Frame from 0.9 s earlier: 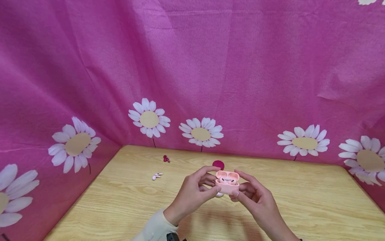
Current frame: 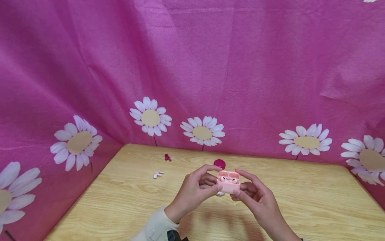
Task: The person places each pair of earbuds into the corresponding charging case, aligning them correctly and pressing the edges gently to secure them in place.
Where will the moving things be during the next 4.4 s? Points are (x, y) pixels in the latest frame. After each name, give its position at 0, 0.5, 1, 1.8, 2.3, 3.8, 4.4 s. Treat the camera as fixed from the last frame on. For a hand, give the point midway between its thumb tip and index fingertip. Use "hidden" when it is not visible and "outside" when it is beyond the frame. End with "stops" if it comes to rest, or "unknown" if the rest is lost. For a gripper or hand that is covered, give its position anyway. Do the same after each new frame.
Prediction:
peach-pink rectangular earbud case: (229, 183) (228, 183) (228, 182) (228, 183) (228, 184) (221, 204) (221, 212)
left hand: (223, 176) (224, 175) (223, 175) (224, 177) (224, 178) (219, 201) (217, 209)
right hand: (237, 178) (237, 178) (236, 177) (236, 179) (235, 180) (227, 203) (226, 210)

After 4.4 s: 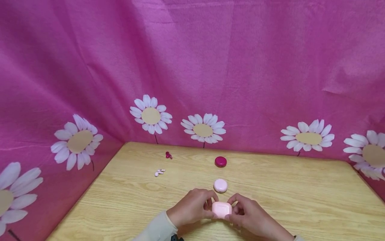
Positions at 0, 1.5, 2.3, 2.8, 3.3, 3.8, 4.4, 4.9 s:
left hand: (218, 206) (216, 209) (216, 209) (217, 204) (216, 187) (217, 178) stops
right hand: (227, 207) (225, 210) (225, 210) (226, 208) (229, 194) (229, 183) (227, 181) (226, 182)

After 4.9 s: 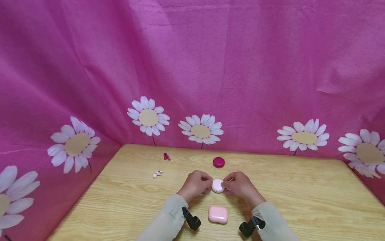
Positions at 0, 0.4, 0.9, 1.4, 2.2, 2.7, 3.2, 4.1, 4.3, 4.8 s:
pale pink round earbud case: (218, 185) (218, 183) (219, 174) (221, 166) (220, 161) stops
left hand: (215, 179) (216, 177) (216, 169) (218, 161) (217, 156) (216, 154) stops
right hand: (224, 182) (225, 179) (225, 170) (228, 161) (225, 158) (225, 155) stops

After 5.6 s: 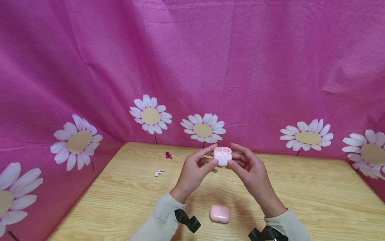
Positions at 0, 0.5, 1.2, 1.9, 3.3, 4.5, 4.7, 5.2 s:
left hand: (219, 152) (219, 152) (220, 152) (208, 147) (167, 163) (159, 174) (158, 174) (161, 172)

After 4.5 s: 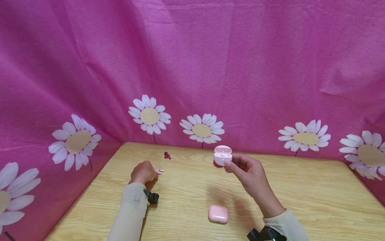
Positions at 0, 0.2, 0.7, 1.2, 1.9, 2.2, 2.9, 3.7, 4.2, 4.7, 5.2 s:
pale pink round earbud case: (223, 157) (223, 157) (222, 157) (222, 157) (221, 158) (221, 159) (216, 161) stops
pale pink earbud: (159, 173) (159, 173) (159, 170) (166, 161) (180, 153) (186, 152) (199, 153) (204, 155) (208, 157) stops
left hand: (158, 174) (157, 175) (159, 172) (168, 161) (184, 152) (189, 151) (201, 152) (205, 153) (208, 156) stops
right hand: (226, 158) (226, 159) (226, 159) (226, 159) (225, 160) (224, 160) (220, 163) (218, 165) stops

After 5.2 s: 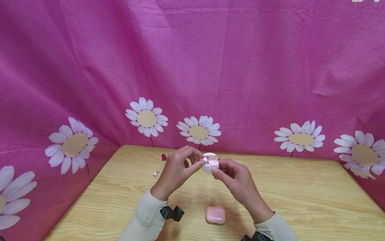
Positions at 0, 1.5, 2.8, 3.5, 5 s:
left hand: (206, 159) (205, 160) (193, 158) (176, 157) (161, 172)

